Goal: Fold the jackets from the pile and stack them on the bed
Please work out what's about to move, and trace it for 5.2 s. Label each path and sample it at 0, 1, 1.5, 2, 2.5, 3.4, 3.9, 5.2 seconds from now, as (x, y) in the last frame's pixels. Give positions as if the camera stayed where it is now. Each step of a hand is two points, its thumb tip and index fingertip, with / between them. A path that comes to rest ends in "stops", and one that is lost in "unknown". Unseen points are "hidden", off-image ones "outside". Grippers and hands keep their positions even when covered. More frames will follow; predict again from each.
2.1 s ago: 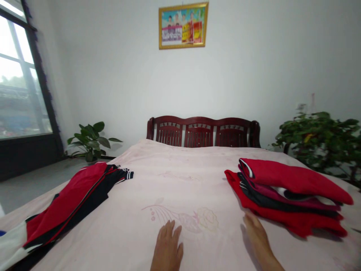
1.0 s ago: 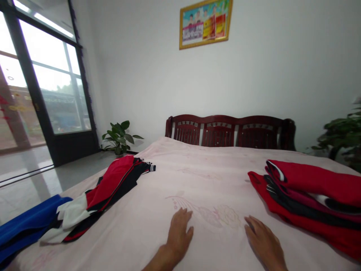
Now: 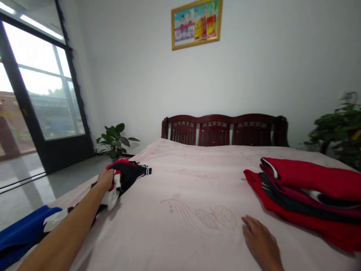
red, navy and white zip jacket: (120, 176) (171, 198) (172, 187) (187, 209) (199, 216) (195, 201) (192, 200) (193, 213)
left hand: (121, 163)/(118, 163) (190, 231)/(201, 204) (186, 170)/(192, 174) (214, 200)/(213, 183) (171, 212)/(172, 185) (153, 195)/(163, 186) (156, 203)/(162, 200) (167, 178)/(157, 171)
right hand: (246, 225)/(243, 218) (219, 223)/(215, 214) (215, 215)/(214, 212) (240, 199)/(221, 198) (243, 216)/(235, 208) (251, 216)/(238, 199) (223, 203)/(219, 195) (235, 258)/(219, 251)

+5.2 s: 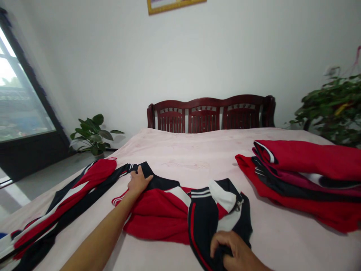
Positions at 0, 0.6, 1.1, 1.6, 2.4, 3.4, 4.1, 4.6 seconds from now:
red, navy and white zip jacket: (180, 215) (176, 213) (175, 212) (178, 194) (183, 199) (184, 203) (178, 206) (178, 215)
left hand: (151, 174)/(139, 167) (174, 156)/(175, 156) (137, 218)/(148, 200) (141, 154)/(139, 148) (133, 194)/(136, 186) (133, 229)/(142, 223) (126, 234)/(138, 226) (116, 233)/(127, 230)
right hand: (231, 265)/(212, 258) (194, 189)/(199, 170) (253, 162)/(245, 163) unknown

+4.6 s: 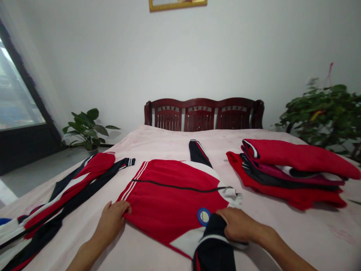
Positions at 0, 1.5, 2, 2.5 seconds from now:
red, navy and white zip jacket: (176, 200) (177, 194) (178, 192) (181, 194)
left hand: (121, 215)/(130, 214) (176, 211)/(185, 202) (176, 217)/(186, 212) (179, 223)/(190, 211)
right hand: (229, 231)/(222, 228) (217, 171)/(219, 176) (212, 164)/(212, 168) (223, 164)/(223, 164)

